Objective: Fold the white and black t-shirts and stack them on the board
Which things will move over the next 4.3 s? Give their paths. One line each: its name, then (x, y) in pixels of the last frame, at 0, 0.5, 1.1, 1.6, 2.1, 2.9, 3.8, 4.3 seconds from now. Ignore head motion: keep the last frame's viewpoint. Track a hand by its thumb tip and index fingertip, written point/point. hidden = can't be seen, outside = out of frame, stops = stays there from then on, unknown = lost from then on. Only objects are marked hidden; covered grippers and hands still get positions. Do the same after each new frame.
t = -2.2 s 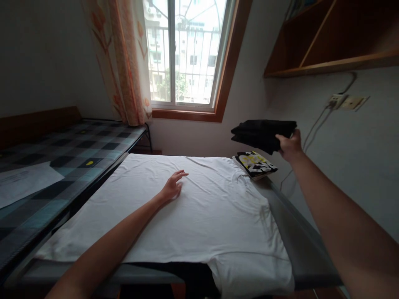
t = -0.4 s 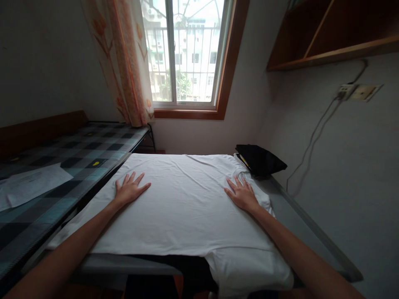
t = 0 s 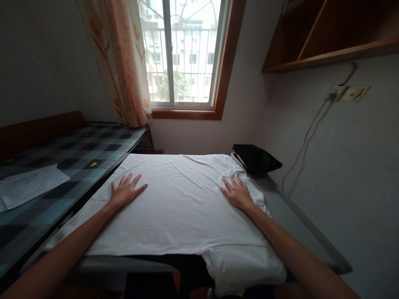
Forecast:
white t-shirt: (181, 206) (178, 202) (180, 186) (179, 185) (181, 184) (178, 173) (180, 168) (178, 166)
black t-shirt with pink lettering: (184, 265) (181, 258) (185, 232) (185, 231) (185, 232) (186, 210) (189, 201) (198, 200)
left hand: (146, 185)/(140, 175) (143, 182)/(137, 173) (150, 168)/(145, 161) (146, 168)/(147, 167) (145, 183)/(143, 175) (146, 172)/(142, 165) (154, 171)/(152, 165) (176, 178)/(178, 177)
right hand: (222, 188)/(224, 178) (216, 184)/(218, 175) (213, 171)/(216, 164) (217, 173)/(218, 167) (219, 185)/(222, 176) (209, 168)/(212, 161) (210, 172)/(213, 165) (215, 173)/(213, 171)

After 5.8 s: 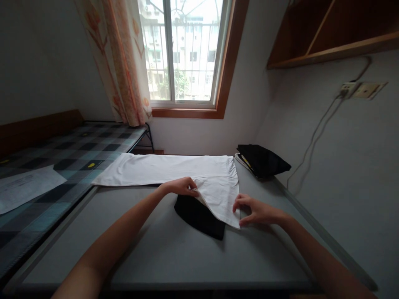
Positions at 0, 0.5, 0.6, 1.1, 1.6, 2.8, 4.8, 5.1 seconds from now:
left hand: (201, 196)/(190, 196) (196, 164)/(193, 169) (191, 159)/(191, 160) (192, 171)/(192, 167) (191, 173)/(191, 166) (190, 169)/(187, 162) unknown
right hand: (238, 223)/(235, 214) (228, 163)/(227, 163) (227, 158)/(226, 153) (218, 171)/(218, 170) (205, 162)/(206, 162) (228, 171)/(229, 168) (211, 163)/(208, 161) (207, 163)/(208, 157)

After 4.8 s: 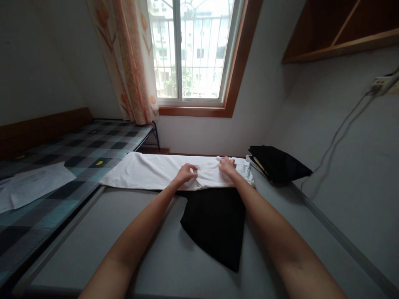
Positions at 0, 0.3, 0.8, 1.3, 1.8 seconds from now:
right hand: (220, 164)/(217, 162) (216, 164)/(217, 159) (222, 192)/(219, 182) (232, 193)/(227, 190) (232, 191)/(230, 193)

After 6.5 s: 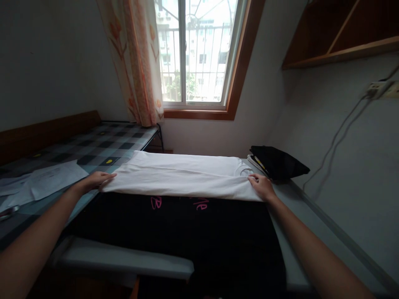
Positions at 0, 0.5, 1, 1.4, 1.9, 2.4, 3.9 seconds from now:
white t-shirt: (184, 176) (184, 176) (185, 175) (187, 176) (188, 176) (189, 177) (187, 200)
black t-shirt with pink lettering: (184, 228) (184, 228) (184, 228) (184, 228) (184, 228) (184, 228) (184, 265)
right hand: (249, 178)/(248, 177) (247, 178)/(247, 173) (232, 183)/(233, 175) (230, 177)/(232, 175) (224, 172)/(225, 167) (226, 173)/(226, 168) (238, 187)/(238, 186)

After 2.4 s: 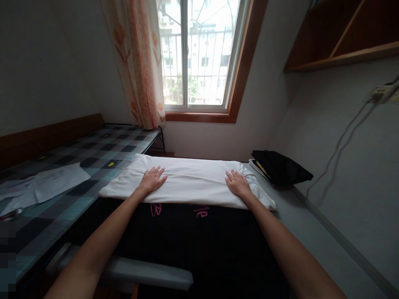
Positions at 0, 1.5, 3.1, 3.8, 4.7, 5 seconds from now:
white t-shirt: (189, 181) (187, 205) (187, 212) (189, 207) (185, 209) (182, 210)
black t-shirt with pink lettering: (185, 238) (183, 273) (136, 265) (166, 265) (187, 268) (187, 268)
right hand: (226, 178)/(227, 172) (238, 193)/(239, 192) (223, 158)/(228, 159) (237, 187)/(236, 189) unknown

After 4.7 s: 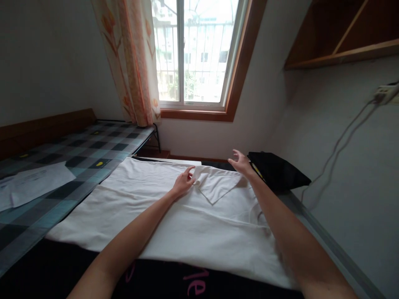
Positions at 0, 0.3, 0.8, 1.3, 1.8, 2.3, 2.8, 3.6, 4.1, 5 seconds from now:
white t-shirt: (175, 214) (172, 214) (171, 213) (171, 213) (171, 214) (173, 213) (171, 213) (175, 216) (174, 214) (180, 200)
left hand: (195, 179)/(195, 167) (199, 169)/(198, 163) (203, 169)/(201, 163) (203, 172)/(202, 166) (202, 169)/(201, 164) (201, 167)/(202, 162) (197, 178)/(196, 167) (207, 176)/(209, 174) (180, 169)/(180, 164) (183, 164)/(178, 158)

